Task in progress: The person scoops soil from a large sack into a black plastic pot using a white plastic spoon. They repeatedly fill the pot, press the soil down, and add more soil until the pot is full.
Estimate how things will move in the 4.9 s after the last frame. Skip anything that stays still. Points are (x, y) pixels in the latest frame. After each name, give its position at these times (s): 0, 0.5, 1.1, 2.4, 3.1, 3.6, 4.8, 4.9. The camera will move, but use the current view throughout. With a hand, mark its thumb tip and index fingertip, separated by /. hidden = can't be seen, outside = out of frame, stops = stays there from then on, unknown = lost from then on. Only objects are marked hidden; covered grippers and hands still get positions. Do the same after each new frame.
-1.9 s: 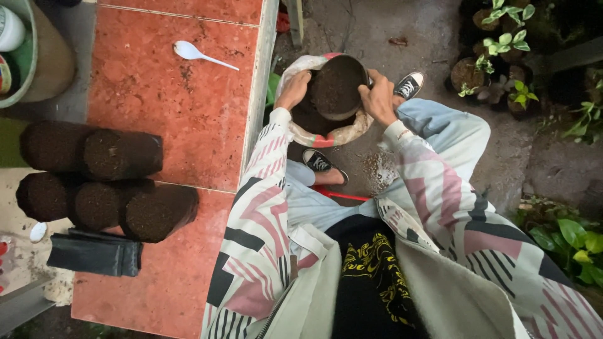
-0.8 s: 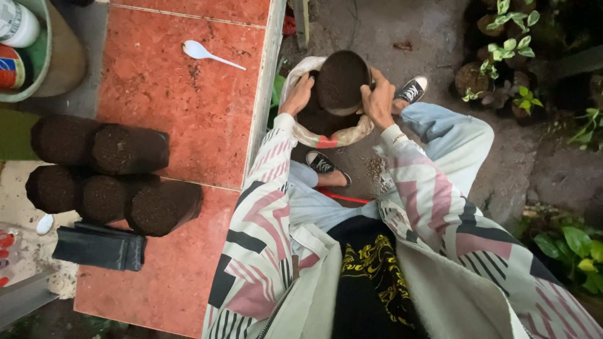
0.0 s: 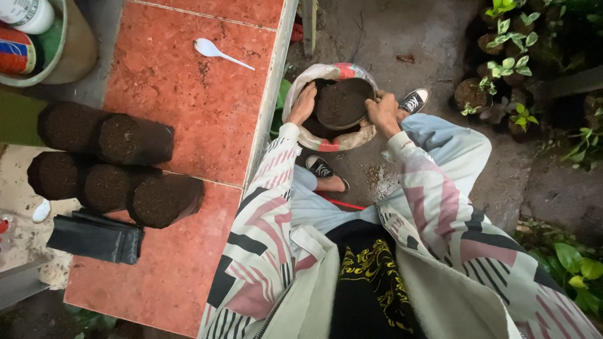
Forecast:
dark round plastic pot: (345, 104) (343, 99) (356, 86) (361, 77) (359, 83) (356, 80) stops
left hand: (316, 90)/(315, 83) (316, 87)/(312, 81) (315, 89)/(314, 81) (319, 79)/(316, 68) (320, 79)/(317, 69) (320, 69)/(321, 67) (316, 70)/(315, 65) (315, 70)/(316, 63)
right hand: (368, 100)/(371, 91) (368, 92)/(371, 83) (377, 90)/(379, 75) (383, 85)/(385, 67) (381, 95)/(388, 88) (376, 96)/(384, 88) (373, 93)/(378, 84) (372, 94)/(377, 84)

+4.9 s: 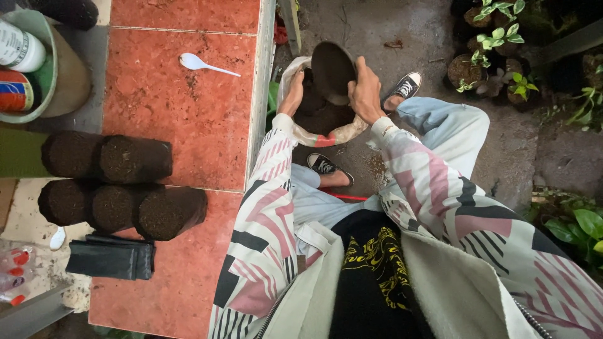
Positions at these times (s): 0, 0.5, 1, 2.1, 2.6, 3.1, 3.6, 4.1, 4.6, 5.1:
dark round plastic pot: (334, 73) (330, 73) (328, 74) (323, 123) (308, 126) (305, 128) (301, 128) (300, 126) (307, 128) (310, 119)
left hand: (299, 70)/(300, 63) (299, 70)/(299, 63) (297, 71)/(298, 63) (298, 142)/(273, 139) (304, 137)/(295, 142) (306, 139)/(300, 143) (304, 145)/(300, 147) (305, 144)/(302, 140) (303, 143)/(302, 142) (299, 136)/(277, 138)
right hand: (356, 85)/(359, 75) (352, 85)/(353, 73) (351, 85)/(351, 72) (349, 114)/(335, 109) (329, 132)/(314, 119) (328, 132)/(313, 118) (317, 132)/(306, 116) (314, 132)/(300, 117) (328, 130)/(316, 112) (332, 120)/(328, 101)

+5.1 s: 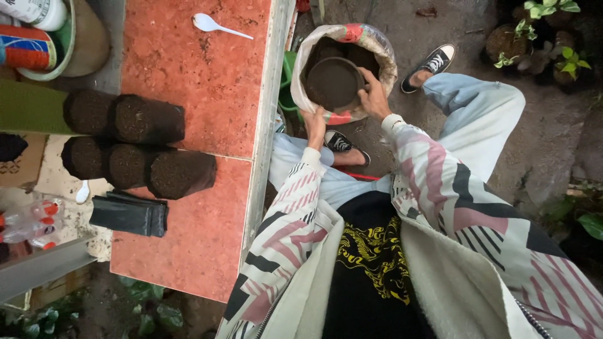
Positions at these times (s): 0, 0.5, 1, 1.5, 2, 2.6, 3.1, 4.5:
dark round plastic pot: (334, 84) (349, 74) (366, 72) (365, 74) (369, 64) (397, 71) (390, 64) (370, 48)
left hand: (322, 104)/(299, 106) (318, 107)/(295, 104) (317, 107)/(297, 103) (317, 106)/(297, 103) (304, 109)/(290, 98) (338, 82)/(322, 74) (334, 72)/(334, 67) (330, 81)/(322, 62)
right hand: (358, 86)/(355, 65) (380, 82)/(384, 59) (385, 94)/(396, 74) (385, 91)/(392, 69) (395, 82)/(402, 61) (426, 79)/(432, 58) (419, 71)/(423, 49) (394, 40)/(393, 17)

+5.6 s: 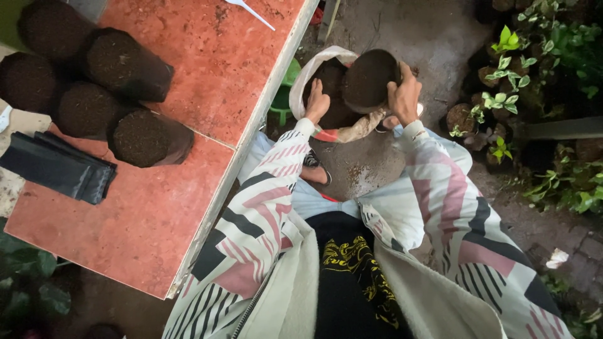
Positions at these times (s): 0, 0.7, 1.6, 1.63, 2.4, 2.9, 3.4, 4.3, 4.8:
dark round plastic pot: (371, 81) (366, 80) (369, 82) (370, 81) (374, 78) (369, 80) (368, 71) (361, 66) (360, 66)
right hand: (392, 82)/(394, 62) (391, 83)/(396, 60) (389, 90)/(402, 67) (389, 90)/(402, 68) (397, 86)/(406, 63) (392, 83)/(398, 60) (395, 85)/(397, 55) (383, 86)/(386, 69) (378, 86)/(381, 65)

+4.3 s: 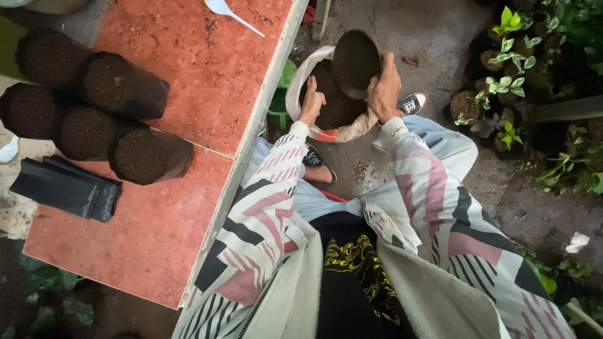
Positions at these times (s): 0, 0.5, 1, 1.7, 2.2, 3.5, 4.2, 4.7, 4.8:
dark round plastic pot: (356, 64) (354, 65) (355, 64) (367, 71) (346, 73) (324, 123) stops
white plastic spoon: (231, 13) (231, 13) (231, 13) (231, 13) (231, 13) (231, 13) (303, 31) (352, 43) (361, 45)
left hand: (323, 99)/(313, 76) (324, 100)/(312, 76) (324, 100)/(311, 76) (296, 120)/(286, 107) (300, 130)/(278, 120) (300, 132)/(282, 122) (286, 127)/(272, 117) (287, 124)/(283, 112) (298, 120)/(295, 106)
right hand: (379, 83)/(381, 65) (375, 83)/(376, 62) (376, 83)/(379, 63) (388, 91)/(390, 66) (361, 96)/(359, 70) (283, 92)/(285, 88) unknown

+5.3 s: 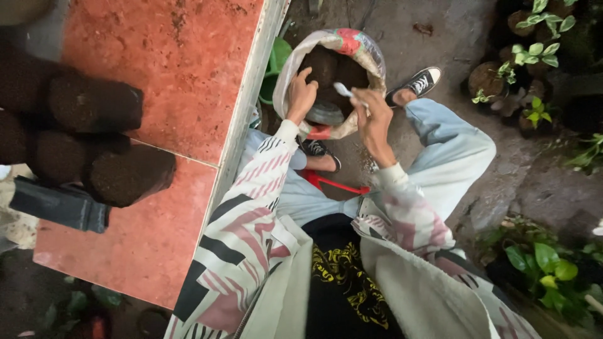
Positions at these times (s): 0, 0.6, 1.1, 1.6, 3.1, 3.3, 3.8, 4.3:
white plastic spoon: (351, 95) (315, 78) (337, 74) (339, 70) (337, 59) (334, 69) (344, 57) (332, 65)
left hand: (315, 83)/(311, 69) (310, 94)/(303, 67) (311, 97)/(303, 69) (316, 89)/(307, 64) stops
right hand: (352, 98)/(351, 92) (316, 84)/(316, 85) (336, 74)/(335, 75) (341, 73)/(339, 73) (339, 60)/(337, 54) (337, 67)/(335, 64) (346, 52)/(346, 53) (336, 58)/(333, 60)

